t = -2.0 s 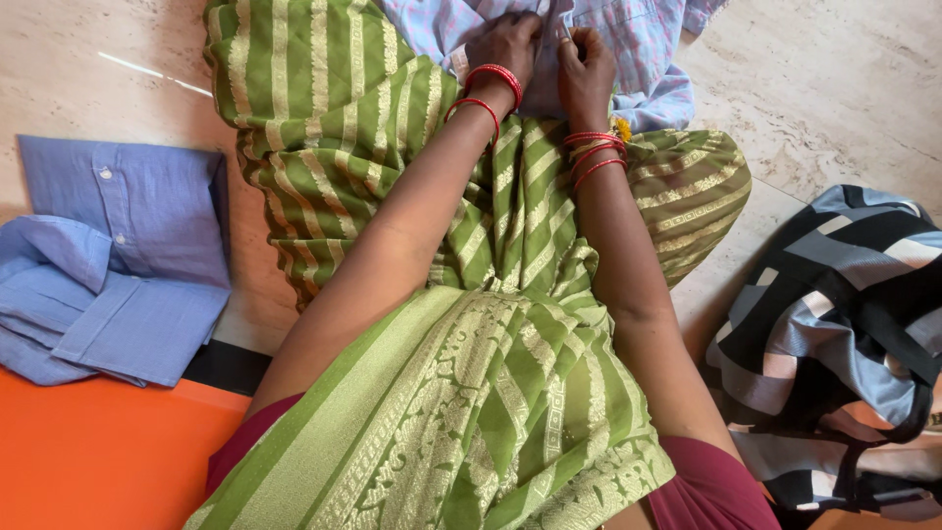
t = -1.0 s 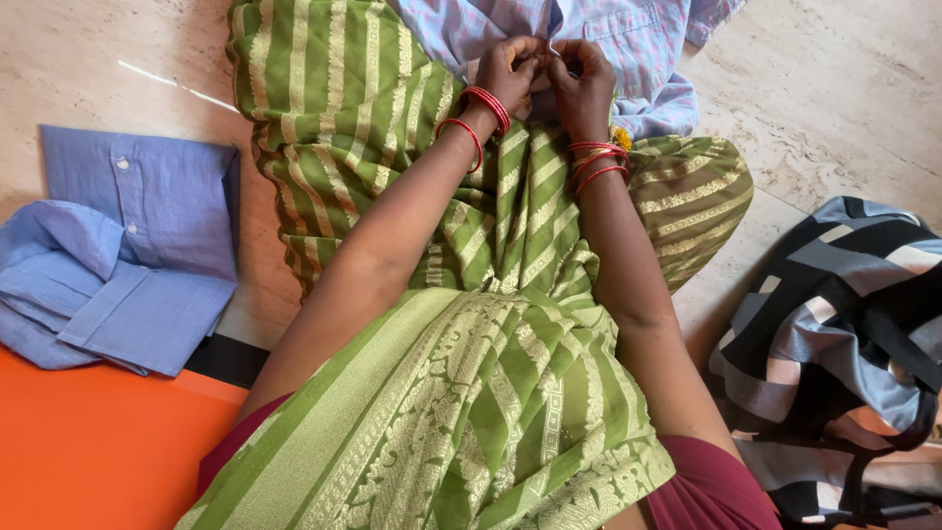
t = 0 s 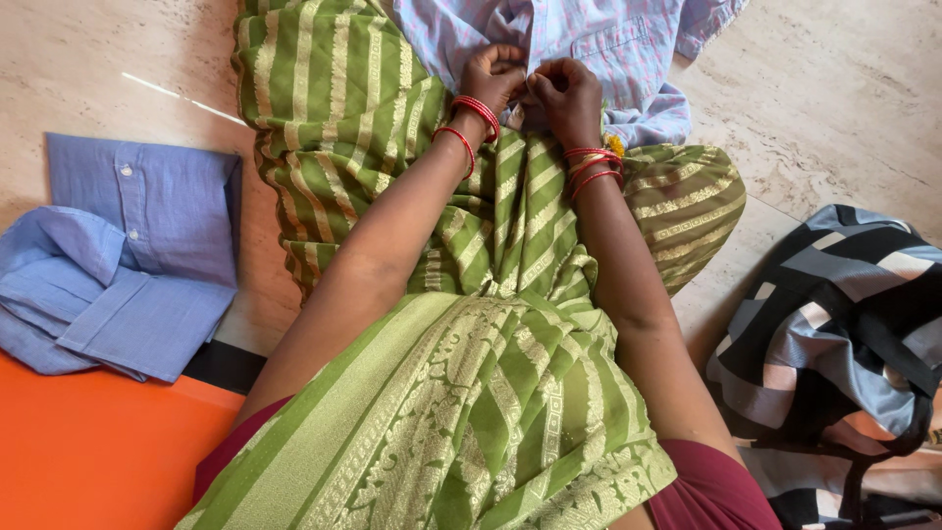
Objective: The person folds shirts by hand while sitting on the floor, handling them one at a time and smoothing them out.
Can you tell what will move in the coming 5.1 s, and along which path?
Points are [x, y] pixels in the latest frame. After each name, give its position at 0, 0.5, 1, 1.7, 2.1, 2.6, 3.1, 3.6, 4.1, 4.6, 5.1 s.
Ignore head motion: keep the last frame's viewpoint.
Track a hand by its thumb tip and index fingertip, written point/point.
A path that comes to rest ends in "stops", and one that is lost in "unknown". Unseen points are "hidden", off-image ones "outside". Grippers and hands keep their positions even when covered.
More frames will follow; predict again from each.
left hand: [526, 70]/[523, 55] [524, 72]/[517, 58] [516, 78]/[514, 57] outside [542, 29]/[538, 20] [540, 51]/[531, 56] [531, 69]/[528, 69] [532, 75]/[539, 58] [531, 75]/[535, 63] [530, 81]/[532, 68] [527, 84]/[528, 68]
right hand: [534, 76]/[541, 74] [526, 85]/[536, 80] [525, 83]/[531, 82] [556, 61]/[578, 43] [554, 78]/[595, 18] [565, 79]/[588, 55] [578, 72]/[581, 62] [546, 81]/[545, 79] [547, 83]/[541, 78] [533, 91]/[537, 89] [528, 92]/[537, 88]

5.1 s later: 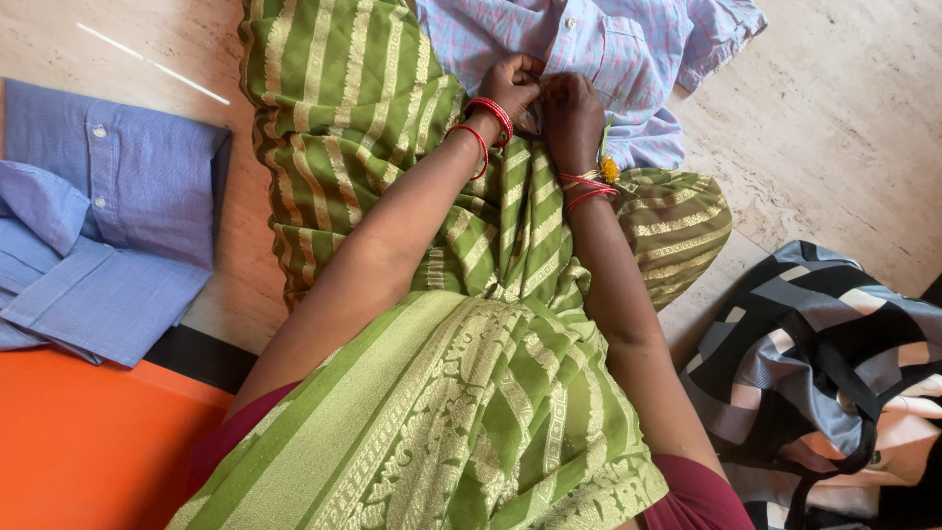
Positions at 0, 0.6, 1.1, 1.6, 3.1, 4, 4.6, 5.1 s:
light blue shirt with pink checks: [581, 56] [582, 56] [594, 50] [589, 54] [587, 49] [590, 50] [583, 50] [619, 58]
left hand: [541, 86]/[543, 71] [544, 85]/[536, 74] [570, 0]/[562, 14] [552, 71]/[541, 51] [546, 81]/[544, 75] [544, 84]/[541, 65] [540, 50]/[548, 48] [601, 12]/[602, 6]
right hand: [547, 91]/[557, 87] [566, 77]/[560, 86] [582, 82]/[597, 58] [575, 78]/[580, 78] [565, 81]/[554, 82] [544, 98]/[553, 94] [558, 90]/[586, 84] [631, 93]/[636, 87]

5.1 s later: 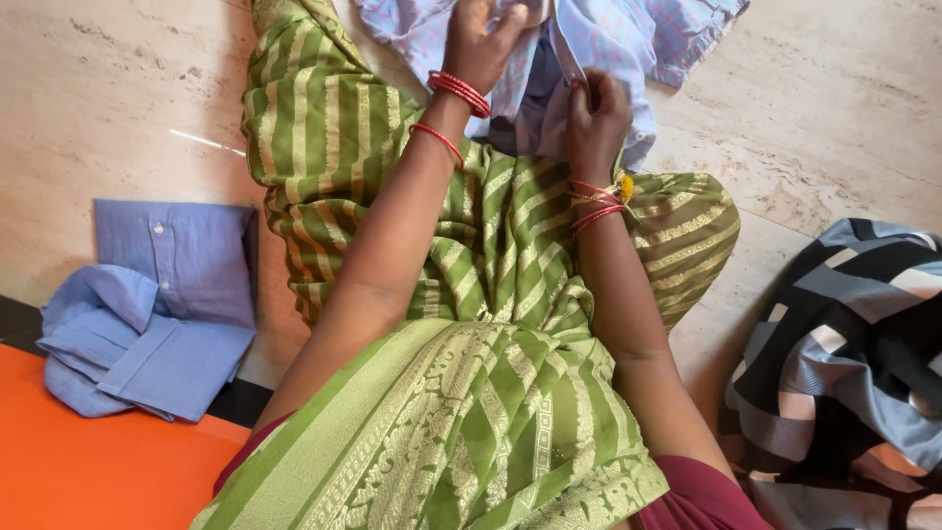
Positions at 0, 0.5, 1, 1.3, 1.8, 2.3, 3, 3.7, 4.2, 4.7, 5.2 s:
light blue shirt with pink checks: [556, 52] [572, 43] [591, 50] [565, 61] [555, 54] [547, 43] [548, 55] [555, 54] [548, 63] [541, 58] [544, 54]
left hand: [524, 11]/[524, 5] [514, 46]/[518, 14] [547, 82]/[543, 76] [541, 116]/[540, 106] [537, 100]/[528, 98] [534, 100]/[520, 88] [529, 110]/[520, 96] [529, 109]/[515, 90] [522, 66]/[508, 69] [506, 124]/[502, 119] [510, 139]/[515, 139]
right hand: [580, 83]/[583, 75] [580, 77]/[586, 73] [574, 89]/[580, 94] [551, 106]/[558, 106] [533, 111]/[540, 106] [536, 112]/[536, 109] [526, 120]/[531, 115] [533, 114]/[534, 113] [524, 129]/[538, 118] [554, 113]/[554, 105] [550, 114]/[552, 108]

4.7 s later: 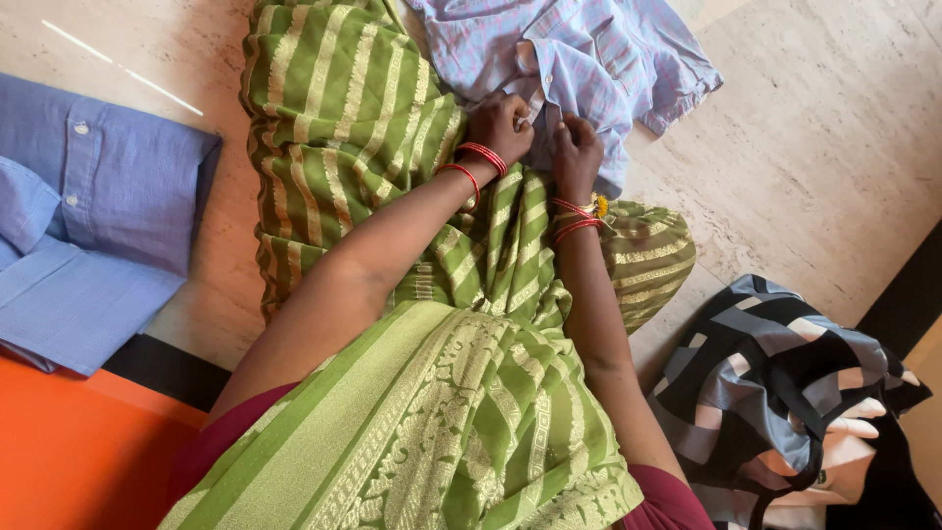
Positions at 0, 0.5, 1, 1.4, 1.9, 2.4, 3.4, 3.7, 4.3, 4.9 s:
light blue shirt with pink checks: [571, 71] [572, 69] [568, 71] [569, 70] [570, 69] [569, 71] [597, 80] [588, 79] [574, 71] [604, 47]
left hand: [524, 117]/[522, 111] [516, 135]/[520, 137] [527, 133]/[527, 129] [529, 131]/[526, 121] [526, 129]/[523, 118] [526, 130]/[522, 114] [606, 60]/[625, 57] [589, 60]/[607, 42] [475, 87]/[438, 31] outside
right hand: [563, 124]/[564, 118] [561, 124]/[562, 119] [542, 134]/[552, 127] [536, 135]/[549, 131] [541, 135]/[548, 126] [531, 129]/[540, 120] [648, 123]/[655, 122] [628, 126]/[639, 119] [537, 157]/[609, 110] [735, 152]/[759, 124]

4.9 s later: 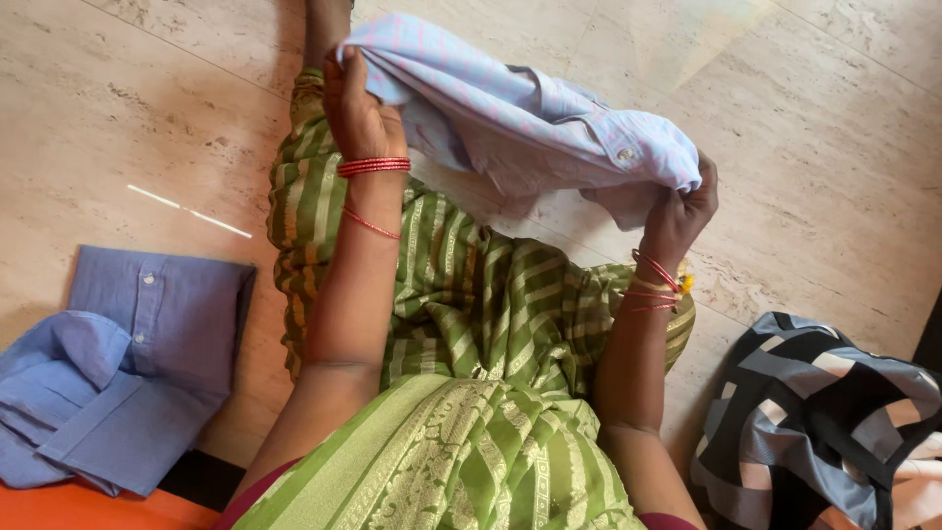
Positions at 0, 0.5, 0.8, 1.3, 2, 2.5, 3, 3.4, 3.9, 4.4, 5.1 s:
light blue shirt with pink checks: [523, 130] [541, 106] [537, 116] [526, 118] [585, 67] [580, 66] [584, 74] [586, 74] [578, 84] [562, 100] [558, 102]
right hand: [671, 179]/[681, 151] [696, 174]/[703, 170] [631, 178]/[643, 167] [571, 184]/[615, 139] [775, 121]/[860, 126] [627, 128]/[626, 109] [602, 152]/[591, 119] [677, 142]/[708, 120] [621, 157]/[616, 126] [656, 207]/[685, 205] [642, 180]/[643, 180]

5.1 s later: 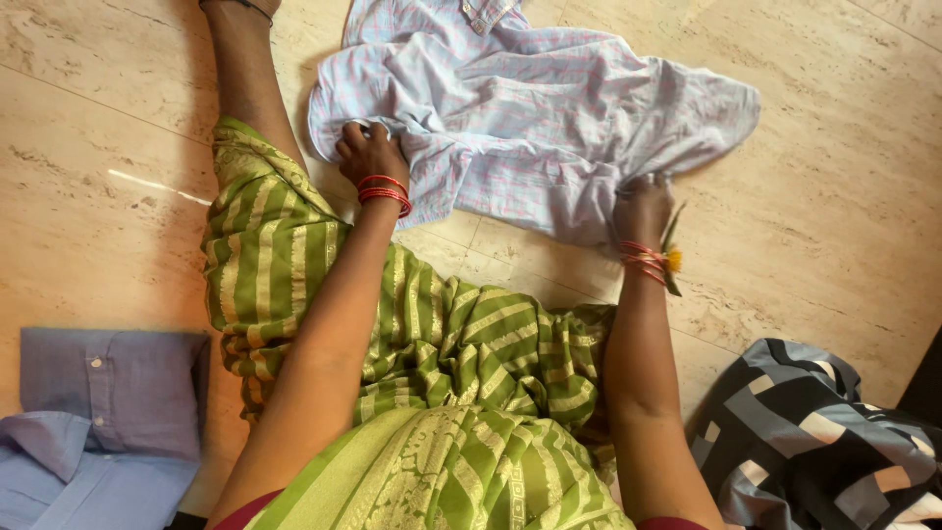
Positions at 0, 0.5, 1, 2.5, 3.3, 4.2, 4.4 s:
light blue shirt with pink checks: [523, 121] [492, 140] [564, 28] [521, 96] [511, 91] [512, 111] [521, 118]
left hand: [393, 141]/[380, 134] [371, 111]/[363, 96] unknown
right hand: [621, 190]/[623, 190] [626, 163]/[634, 158] [788, 102]/[804, 101] [712, 208]/[731, 198] [742, 167]/[749, 150] [750, 145]/[744, 151] [803, 154]/[798, 155]

